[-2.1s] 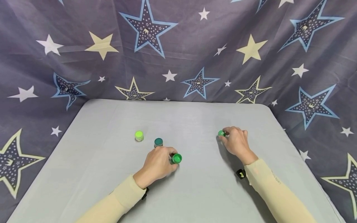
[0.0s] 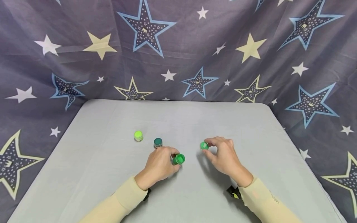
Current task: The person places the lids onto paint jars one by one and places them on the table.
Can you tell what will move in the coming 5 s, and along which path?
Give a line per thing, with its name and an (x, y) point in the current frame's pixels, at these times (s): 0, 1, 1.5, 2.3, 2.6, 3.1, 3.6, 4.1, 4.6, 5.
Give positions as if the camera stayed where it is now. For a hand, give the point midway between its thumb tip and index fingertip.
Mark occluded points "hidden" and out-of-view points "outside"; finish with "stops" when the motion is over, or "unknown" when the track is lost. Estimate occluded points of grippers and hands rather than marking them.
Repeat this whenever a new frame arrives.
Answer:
green jar lid: (204, 146) (195, 155) (191, 158) (187, 161) (187, 161) (186, 163) stops
right hand: (199, 146) (189, 155) (185, 159) (182, 161) (181, 162) (181, 163) stops

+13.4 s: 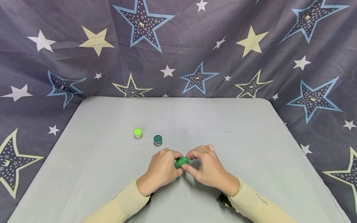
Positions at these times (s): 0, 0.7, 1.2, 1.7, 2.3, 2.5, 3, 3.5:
green paint jar: (178, 163) (178, 162) (178, 163) (178, 162) (178, 161) (177, 161) (174, 158) (159, 151)
green jar lid: (185, 162) (185, 162) (185, 161) (185, 161) (185, 160) (184, 160) (179, 156) (161, 149)
left hand: (179, 164) (179, 164) (179, 164) (179, 164) (179, 164) (179, 163) (174, 159) (157, 152)
right hand: (180, 163) (180, 162) (180, 163) (179, 163) (180, 162) (181, 160) (183, 157) (187, 155)

